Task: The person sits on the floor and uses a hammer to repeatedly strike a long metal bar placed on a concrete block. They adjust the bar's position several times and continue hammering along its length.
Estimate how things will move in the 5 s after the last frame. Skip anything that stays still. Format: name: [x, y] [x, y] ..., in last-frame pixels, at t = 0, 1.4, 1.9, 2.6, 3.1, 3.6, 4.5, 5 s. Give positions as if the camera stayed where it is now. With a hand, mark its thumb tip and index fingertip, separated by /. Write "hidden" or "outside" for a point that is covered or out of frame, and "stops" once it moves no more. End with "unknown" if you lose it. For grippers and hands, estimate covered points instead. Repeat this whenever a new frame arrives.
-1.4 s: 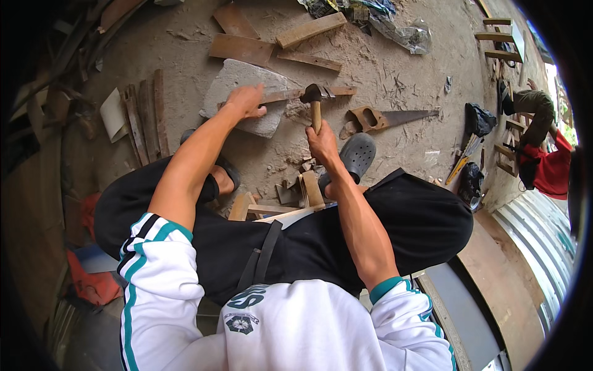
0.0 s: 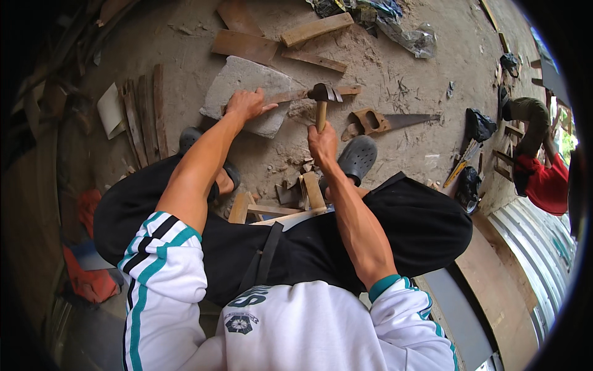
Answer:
claw hammer with wooden handle: [322, 111] [326, 105] [321, 97] [327, 105] [320, 104] [318, 105] [319, 103] [357, 98]
left hand: [276, 105]/[254, 96] [275, 105]/[252, 97] [275, 106]/[253, 98] [276, 106]/[253, 98] [272, 106]/[249, 96] [273, 108]/[251, 99] [273, 106]/[252, 96] [277, 105]/[265, 91]
right hand: [312, 125]/[316, 127] [316, 119]/[319, 122] [308, 112]/[311, 115] [315, 119]/[319, 121] [314, 122]/[318, 122] [314, 123]/[319, 123] [314, 121]/[318, 121] [352, 118]/[356, 125]

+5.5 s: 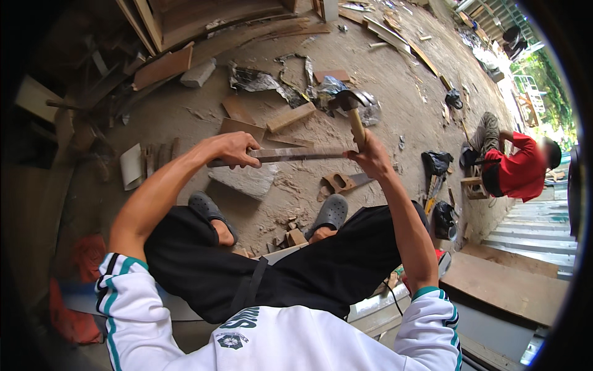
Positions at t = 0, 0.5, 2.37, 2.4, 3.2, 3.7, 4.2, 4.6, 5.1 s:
claw hammer with wooden handle: [356, 121] [298, 136] [282, 191] [282, 192] [281, 179] [283, 178] [281, 154] [296, 156] [312, 172]
long dark brown bar: [285, 155] [260, 157] [292, 126] [293, 127] [282, 125] [285, 124] [226, 109] [231, 85] [277, 91]
left hand: [261, 165]/[251, 159] [224, 148]/[221, 128] [235, 156]/[240, 145] [234, 156]/[240, 145] [229, 157]/[215, 161] [241, 159]/[234, 182] [222, 125]/[231, 155] [260, 119]/[252, 127] [294, 142]/[285, 142]
right hand: [341, 155]/[352, 138] [298, 166]/[306, 155] [293, 208]/[306, 209] [293, 208]/[306, 210] [290, 200]/[296, 203] [296, 203]/[294, 199] [284, 181]/[282, 174] [311, 181]/[310, 167] [326, 194]/[328, 183]

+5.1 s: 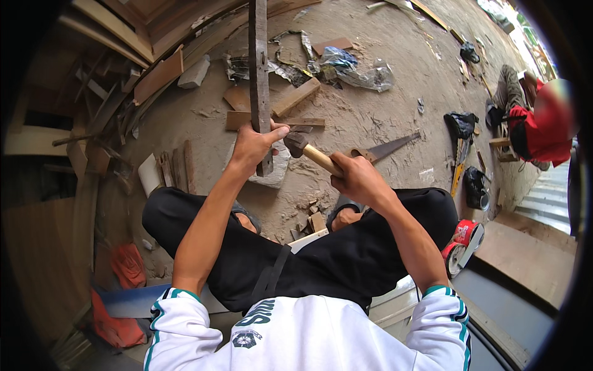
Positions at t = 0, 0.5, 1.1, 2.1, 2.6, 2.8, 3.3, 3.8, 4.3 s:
claw hammer with wooden handle: [317, 157] [377, 163] [442, 141] [296, 169] [282, 157] [283, 162] [294, 180] [303, 172] [307, 157]
long dark brown bar: [259, 79] [305, 77] [367, 95] [302, 93] [265, 101] [261, 113] [281, 111] [283, 116] [270, 122]
left hand: [289, 130]/[281, 131] [331, 113]/[323, 115] [372, 119]/[366, 124] [237, 165]/[238, 156] [231, 162]/[226, 171] [234, 166]/[229, 176] [248, 198]/[247, 184] [260, 201]/[254, 192] [274, 190]/[269, 188]
right hand: [335, 179]/[336, 166] [392, 185]/[395, 178] [438, 159]/[444, 161] [320, 189]/[326, 184] [298, 179]/[306, 176] [296, 184]/[306, 180] [317, 209]/[309, 194] [314, 189]/[323, 177] [322, 163]/[326, 158]

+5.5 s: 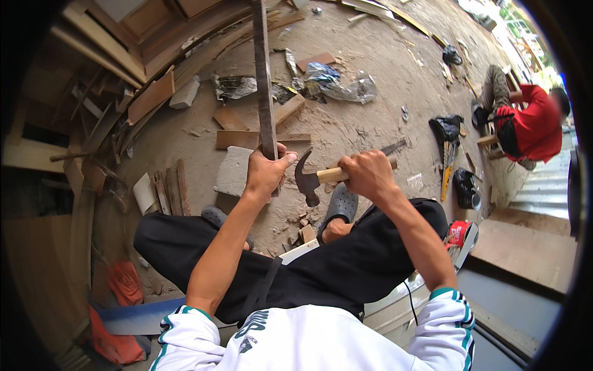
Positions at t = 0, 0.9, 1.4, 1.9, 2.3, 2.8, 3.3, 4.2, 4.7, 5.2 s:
claw hammer with wooden handle: [330, 174] [417, 145] [415, 119] [365, 133] [335, 167] [319, 174] [324, 160] [323, 160] [313, 178] [320, 156]
long dark brown bar: [265, 97] [356, 100] [348, 95] [265, 168] [266, 191] [264, 192] [262, 192] [264, 198] stops
left hand: [296, 155]/[285, 151] [360, 134]/[354, 137] [335, 140]/[324, 141] [252, 192]/[237, 193] [252, 210]/[240, 206] [245, 214]/[233, 208] [246, 211]/[233, 206] [246, 223]/[233, 220] stops
right hand: [348, 176]/[351, 169] [429, 160]/[428, 159] [404, 129]/[414, 138] [365, 150]/[367, 153] [331, 178]/[334, 181] [315, 183]/[322, 182] [316, 170]/[323, 170] [315, 166]/[322, 166] [312, 183]/[317, 181] [316, 163]/[321, 162]

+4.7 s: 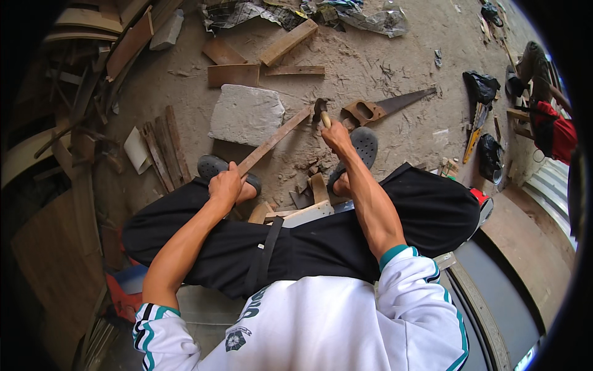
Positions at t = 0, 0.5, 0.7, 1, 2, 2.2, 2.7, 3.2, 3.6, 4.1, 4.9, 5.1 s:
claw hammer with wooden handle: [325, 119] [335, 96] [347, 95] [350, 84] [309, 89] [301, 92] [295, 85] [292, 76] [290, 71] [320, 70] [292, 67] [310, 63]
long dark brown bar: [266, 147] [263, 146] [263, 133] [257, 122] [245, 124] stops
left hand: [246, 177]/[231, 173] [247, 174]/[229, 171] [239, 166]/[222, 164] [231, 158]/[215, 158] [220, 154]/[207, 152] [224, 156]/[209, 153] [222, 156]/[208, 153] [222, 156]/[208, 153] [221, 154]/[207, 151] [223, 155]/[209, 152] [215, 152]/[202, 146] [216, 151]/[202, 146]
right hand: [324, 125]/[330, 122] [330, 104]/[336, 102] [340, 103]/[344, 105] [343, 94]/[349, 92] [303, 103]/[311, 98] [298, 105]/[305, 99] [294, 97]/[302, 92] [289, 87]/[297, 82] [287, 81]/[296, 80] [317, 70]/[316, 84] [294, 67]/[305, 80] [308, 64]/[316, 79]

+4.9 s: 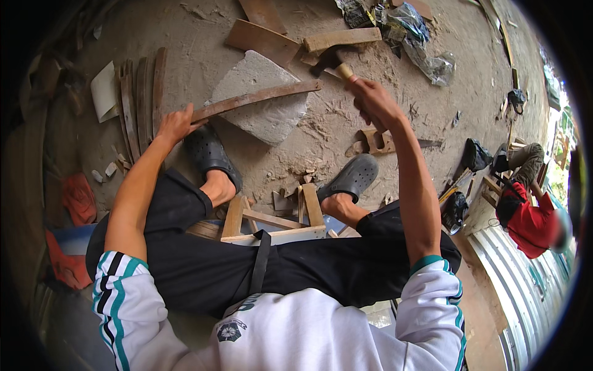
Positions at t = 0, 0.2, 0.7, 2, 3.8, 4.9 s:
claw hammer with wooden handle: [347, 74] [364, 78] [348, 87] [367, 76] [345, 93] [531, 212]
long dark brown bar: [250, 98] [251, 98] [247, 97] [251, 97] [252, 96] [362, 164]
left hand: [203, 122]/[188, 110] [204, 121]/[189, 110] [204, 116]/[189, 105] [205, 119]/[190, 107] [208, 118]/[191, 106] [207, 165]/[184, 150]
right hand: [352, 77]/[350, 92] [363, 79]/[359, 96] [347, 90]/[350, 106] [359, 92]/[365, 85] [344, 107]/[351, 101] [490, 239]/[500, 197]

